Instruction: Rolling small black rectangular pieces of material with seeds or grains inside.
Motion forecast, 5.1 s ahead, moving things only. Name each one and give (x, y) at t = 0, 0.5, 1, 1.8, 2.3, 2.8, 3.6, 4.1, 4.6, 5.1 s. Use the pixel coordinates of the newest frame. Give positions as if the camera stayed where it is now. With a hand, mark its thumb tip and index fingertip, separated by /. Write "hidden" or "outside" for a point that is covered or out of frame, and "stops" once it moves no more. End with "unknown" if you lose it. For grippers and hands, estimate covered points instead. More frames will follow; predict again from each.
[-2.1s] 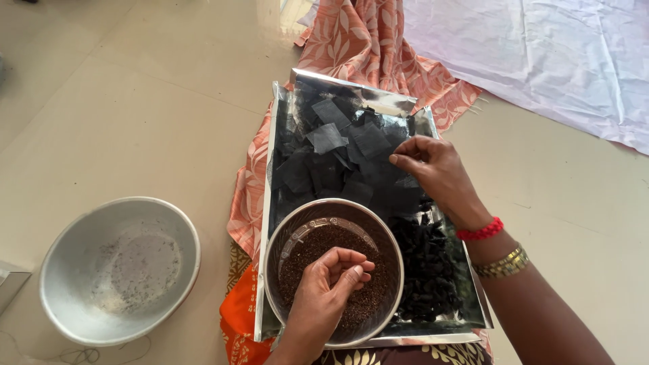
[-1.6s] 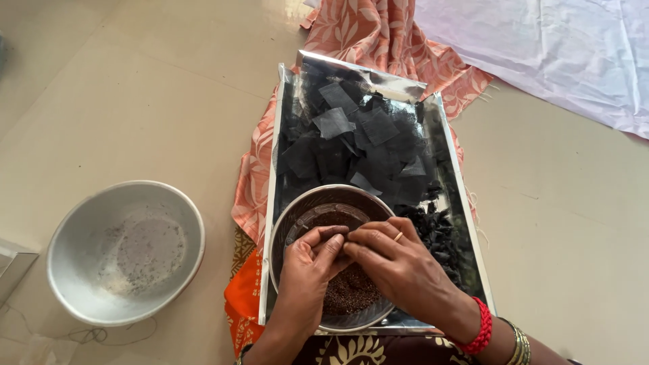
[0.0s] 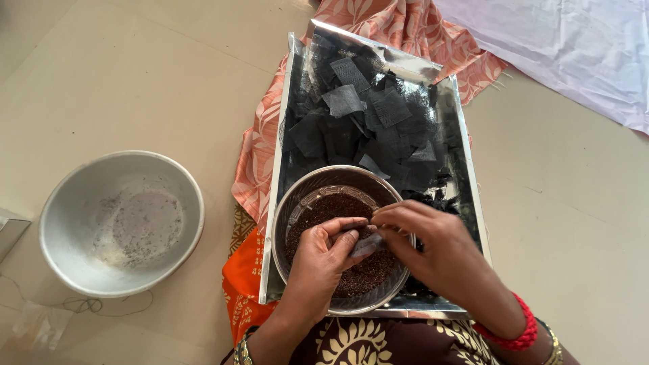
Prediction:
small black fabric piece: (365, 239) (367, 240) (375, 228) (376, 231) (370, 231) (383, 235) (381, 236) (386, 233) (382, 235) (394, 240)
left hand: (357, 230)/(372, 223) (360, 233)/(376, 228) (364, 224)/(377, 217) (372, 236)/(376, 229) (371, 235)/(366, 216) (372, 237)/(374, 227) (369, 234)/(372, 228) (384, 244)/(387, 231) (373, 237)/(377, 232) (390, 252)/(393, 243)
right hand: (382, 238)/(375, 222) (383, 245)/(379, 235) (393, 232)/(389, 226) (384, 237)/(381, 228) (380, 236)/(372, 226) (387, 237)/(381, 230) (380, 253)/(372, 234) (397, 231)/(390, 225) (389, 247)/(381, 222) (400, 243)/(408, 259)

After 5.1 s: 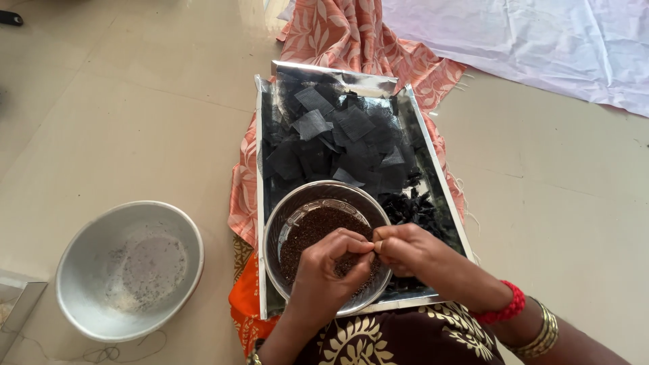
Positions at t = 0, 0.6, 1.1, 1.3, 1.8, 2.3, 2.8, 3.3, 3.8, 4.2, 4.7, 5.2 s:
small black fabric piece: (374, 246) (364, 250) (379, 253) (374, 249) (368, 257) (380, 265) (376, 255) (378, 258) (393, 265) hidden hidden hidden
small black fabric piece: (347, 177) (347, 177) (347, 177) (347, 177) (347, 177) (347, 177) (347, 177) (347, 177) (347, 177) (347, 177) (338, 223) (338, 240)
left hand: (371, 258)/(372, 250) (358, 253)/(362, 251) (380, 267)/(377, 256) (372, 258)/(372, 254) (361, 258)/(366, 261) (377, 273)/(378, 267) (366, 250)/(375, 257) (375, 262)/(378, 258) (390, 273)/(390, 263) (357, 253)/(364, 247) (320, 226)/(340, 224) (323, 231)/(331, 217)
right hand: (381, 248)/(391, 263) (394, 266)/(360, 237) (383, 251)/(394, 274) (382, 245)/(393, 275) (395, 278)/(369, 238) (385, 277)/(395, 274) (382, 265)/(394, 266) (381, 265)/(388, 267) (401, 260)/(411, 280) (377, 198)/(372, 184) (361, 236)/(352, 223) (363, 265)/(349, 252)

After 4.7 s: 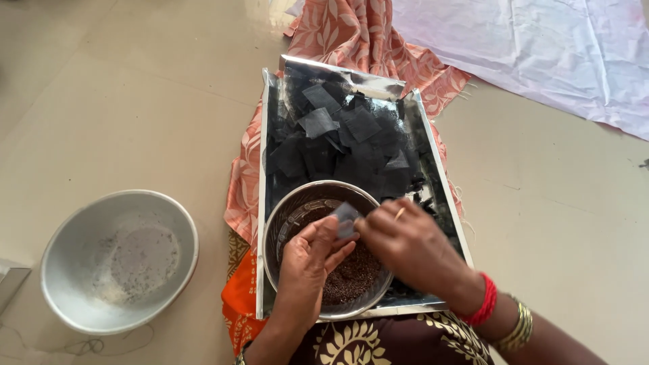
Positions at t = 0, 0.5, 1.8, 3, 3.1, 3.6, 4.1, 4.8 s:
small black fabric piece: (346, 220) (346, 238) (357, 251) (362, 253) (363, 250) (377, 238) stops
left hand: (329, 222)/(348, 221) (330, 227)/(338, 214) (355, 240)/(371, 234) (362, 247)/(376, 237) (361, 245)/(372, 236) (388, 261)/(374, 225) (369, 242)/(373, 230) (368, 243)/(381, 228)
right hand: (369, 235)/(361, 221) (368, 264)/(354, 250) (374, 242)/(365, 232) (377, 255)/(373, 247) (380, 251)/(374, 245) (386, 242)/(380, 233) (388, 242)/(384, 236) (390, 237)/(382, 225)

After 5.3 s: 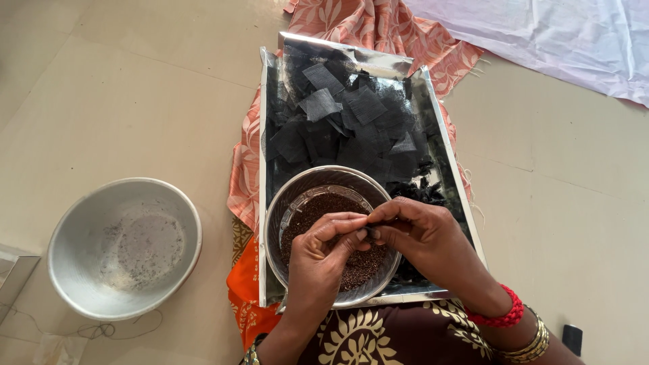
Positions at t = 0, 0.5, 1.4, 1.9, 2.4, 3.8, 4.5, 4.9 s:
small black fabric piece: (371, 232) (360, 228) (372, 229) (367, 232) (373, 231) (365, 241) (381, 245) (365, 245)
left hand: (363, 233)/(371, 222) (363, 236)/(356, 225) (362, 237)/(365, 227) (358, 234)/(363, 228) (369, 241)/(371, 230) (364, 247)/(368, 240) (382, 254)/(376, 250) (365, 245)/(358, 236)
right hand: (377, 234)/(369, 225) (369, 236)/(360, 226) (375, 237)/(371, 226) (372, 244)/(365, 228) (381, 230)/(375, 226) (390, 256)/(366, 223) (388, 239)/(397, 261) (393, 264)/(365, 230)

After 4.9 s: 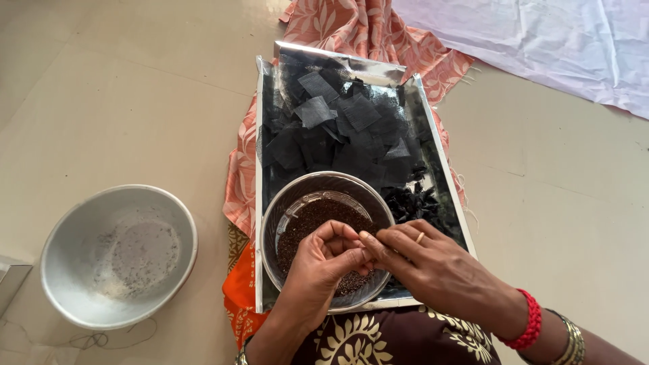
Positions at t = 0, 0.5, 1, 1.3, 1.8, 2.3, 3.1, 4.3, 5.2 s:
small black fabric piece: (365, 248) (390, 253) (385, 254) (386, 252) hidden hidden hidden hidden hidden
left hand: (365, 248)/(358, 240) (386, 266)/(385, 261) (368, 248)/(374, 241) (381, 261)/(381, 249) (361, 243)/(362, 219) (354, 238)/(363, 231) (363, 236)/(371, 231) (362, 248)/(369, 247) (361, 264)/(369, 263)
right hand: (393, 267)/(366, 233) (394, 252)/(405, 275) (395, 252)/(392, 273) (392, 254)/(400, 273) (421, 252)/(428, 257) (441, 208)/(437, 204) (433, 253)/(429, 227) (428, 217)/(426, 207) (363, 149)/(368, 144)

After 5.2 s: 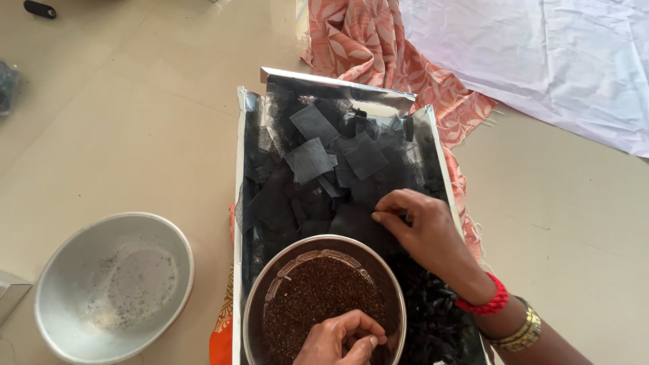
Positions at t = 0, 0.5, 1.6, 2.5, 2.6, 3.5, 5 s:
small black fabric piece: (357, 223) (391, 234) (342, 282) (344, 288) (340, 289) (358, 304) (363, 306)
small black fabric piece: hidden hidden hidden (378, 259) (399, 230) (408, 228) (408, 228)
left hand: (367, 340)/(377, 337) (369, 342)/(379, 344) (333, 281)/(340, 281) (336, 283)/(347, 286) (330, 280)/(344, 284) (346, 293)/(360, 287) (350, 295)/(367, 289)
right hand: (375, 218)/(381, 212) (415, 227)/(415, 228) (366, 343)/(353, 331) (389, 259)/(385, 251) (407, 235)/(407, 226) (380, 315)/(374, 301) (388, 333)/(377, 318)

